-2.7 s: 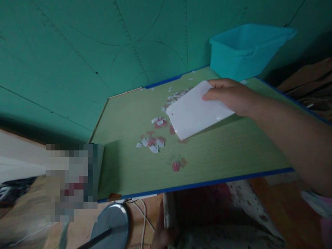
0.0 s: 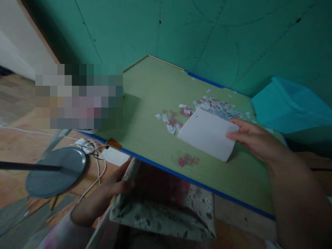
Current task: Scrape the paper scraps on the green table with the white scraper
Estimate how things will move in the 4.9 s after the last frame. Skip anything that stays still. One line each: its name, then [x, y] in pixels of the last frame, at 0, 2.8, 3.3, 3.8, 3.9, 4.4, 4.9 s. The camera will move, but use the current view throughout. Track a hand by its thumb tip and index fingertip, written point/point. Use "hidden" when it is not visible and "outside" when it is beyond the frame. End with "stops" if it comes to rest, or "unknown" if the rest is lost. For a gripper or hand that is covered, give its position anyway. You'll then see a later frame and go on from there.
white plastic scraper: [209, 134] [184, 148] [183, 152] [183, 154] [185, 155] [185, 161] [231, 107]
floral fabric-lined box: [165, 202] [179, 197] [180, 199] [181, 201] [182, 202] [181, 205] [182, 206]
clump of pink paper scraps: [186, 161] [183, 169] [183, 170] [186, 173] [188, 173] hidden hidden
left hand: [136, 181]/[143, 155] [143, 181]/[148, 168] unknown
right hand: [224, 134]/[220, 127] [204, 148]/[201, 147] [203, 153]/[199, 149] [205, 156]/[201, 153] [207, 157]/[201, 154] [209, 162]/[203, 160] [258, 108]/[252, 109]

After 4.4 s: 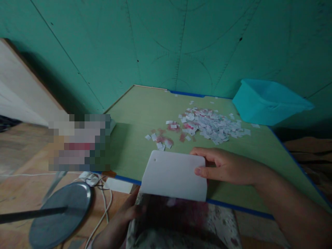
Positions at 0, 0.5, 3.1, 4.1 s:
white plastic scraper: [175, 176] [205, 117] [191, 154] [181, 166]
floral fabric-lined box: [183, 224] [183, 225] [190, 231] [189, 232]
small clump of pink paper scraps: hidden hidden [187, 179] [187, 188]
left hand: [143, 207]/[151, 190] [146, 205]/[154, 181] [148, 208]/[153, 193] [151, 210]/[156, 186]
right hand: [195, 173]/[192, 171] [225, 114]/[222, 115] [204, 147]/[208, 148] [194, 160]/[200, 160]

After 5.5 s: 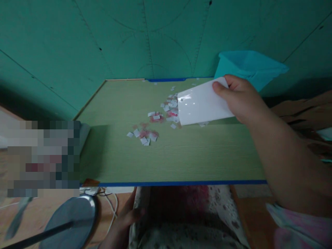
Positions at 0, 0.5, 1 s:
floral fabric-lined box: [187, 217] [186, 209] [187, 208]
left hand: [145, 210]/[148, 182] [144, 207]/[141, 180] [146, 210]/[138, 201]

